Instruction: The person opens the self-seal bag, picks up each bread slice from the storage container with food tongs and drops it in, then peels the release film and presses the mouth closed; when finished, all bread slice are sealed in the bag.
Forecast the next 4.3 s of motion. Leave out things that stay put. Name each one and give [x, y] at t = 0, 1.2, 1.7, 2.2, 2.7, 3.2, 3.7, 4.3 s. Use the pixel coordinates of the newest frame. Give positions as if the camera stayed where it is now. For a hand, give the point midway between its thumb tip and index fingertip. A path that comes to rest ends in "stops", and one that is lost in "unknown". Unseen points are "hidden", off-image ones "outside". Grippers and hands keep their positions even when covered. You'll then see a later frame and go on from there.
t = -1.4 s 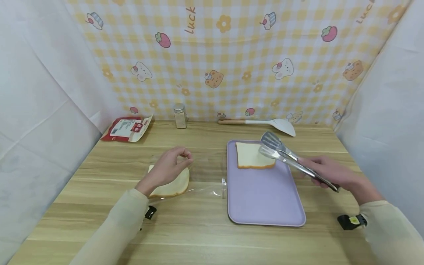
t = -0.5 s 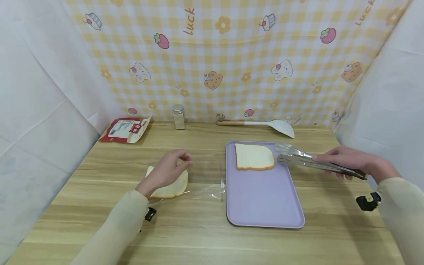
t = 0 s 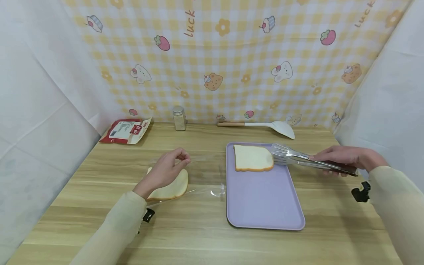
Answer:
metal food tongs: [314, 161] [285, 160] [284, 163] [286, 163] [287, 165] [279, 171] [274, 177] [276, 179]
white bread slice: [253, 158] [247, 158] [247, 158] [249, 157] [247, 158] [239, 164] [235, 175] [237, 176]
right hand: [313, 164] [289, 165] [283, 165] [286, 164] [287, 168] [280, 174] [276, 181] [279, 182]

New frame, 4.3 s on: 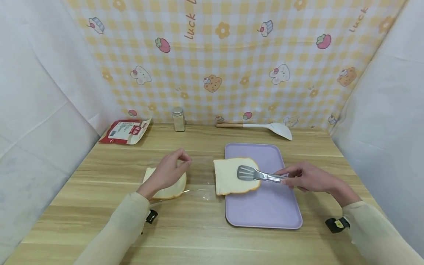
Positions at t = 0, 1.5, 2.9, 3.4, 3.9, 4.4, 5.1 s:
metal food tongs: [274, 178] [266, 178] [256, 183] stops
white bread slice: [236, 176] [227, 175] [217, 177] stops
left hand: [187, 163] [187, 160] [186, 160] [179, 165] [177, 166] [182, 165] [201, 156]
right hand: [277, 181] [266, 181] [256, 186] stops

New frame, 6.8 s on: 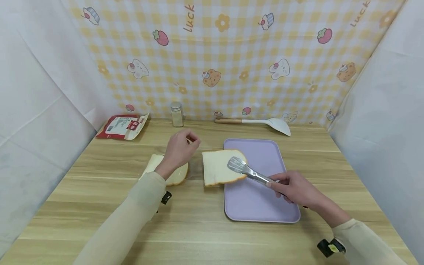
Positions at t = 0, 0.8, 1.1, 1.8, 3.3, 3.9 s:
left hand: [196, 141] [201, 144] [200, 144] [193, 161] [187, 163] [189, 163]

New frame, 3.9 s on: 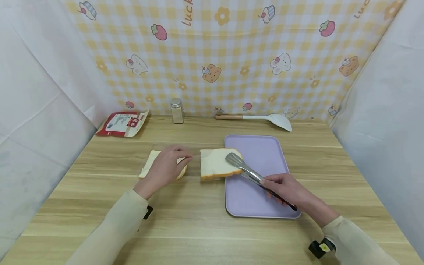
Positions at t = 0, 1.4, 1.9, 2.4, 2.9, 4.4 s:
metal food tongs: [258, 180] [249, 182] [244, 181] [239, 179] stops
white bread slice: [221, 163] [213, 164] [208, 164] [204, 163] stops
left hand: [189, 160] [187, 158] [188, 159] [190, 157] [188, 156] [193, 175]
right hand: [261, 188] [248, 187] [243, 187] [239, 185] stops

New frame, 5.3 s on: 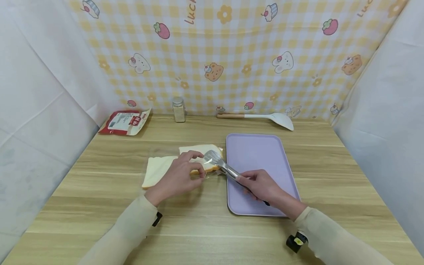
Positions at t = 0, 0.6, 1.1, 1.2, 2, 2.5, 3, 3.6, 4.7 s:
metal food tongs: [235, 175] [229, 176] [228, 175] [228, 175] [225, 175] [220, 175] [212, 175] [221, 168] [235, 168]
white bread slice: [200, 159] [193, 160] [194, 162] [194, 162] [191, 161] [186, 162] [176, 164] [180, 164] [180, 163]
left hand: [198, 181] [202, 178] [192, 158] [191, 159] [191, 163] [193, 162] [195, 161] [191, 159] [191, 160]
right hand: [234, 180] [228, 181] [227, 182] [227, 181] [225, 181] [221, 183] [213, 183] [221, 174] [239, 174]

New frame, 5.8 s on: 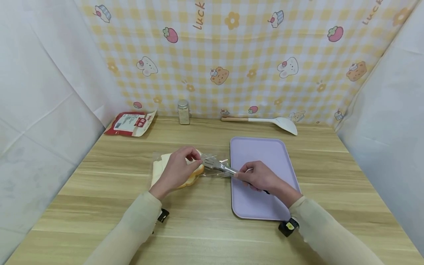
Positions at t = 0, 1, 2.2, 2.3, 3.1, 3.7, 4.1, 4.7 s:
metal food tongs: [232, 172] [225, 174] [224, 174] [227, 173] [262, 158] [329, 168] [334, 178] [330, 181]
white bread slice: [183, 166] [175, 170] [171, 173] stops
left hand: [198, 162] [197, 160] [195, 161] [195, 162] [195, 163] [197, 163] [197, 163] [182, 149]
right hand: [235, 178] [228, 180] [225, 179] [227, 178] [267, 165] [331, 172] [340, 182] [334, 186]

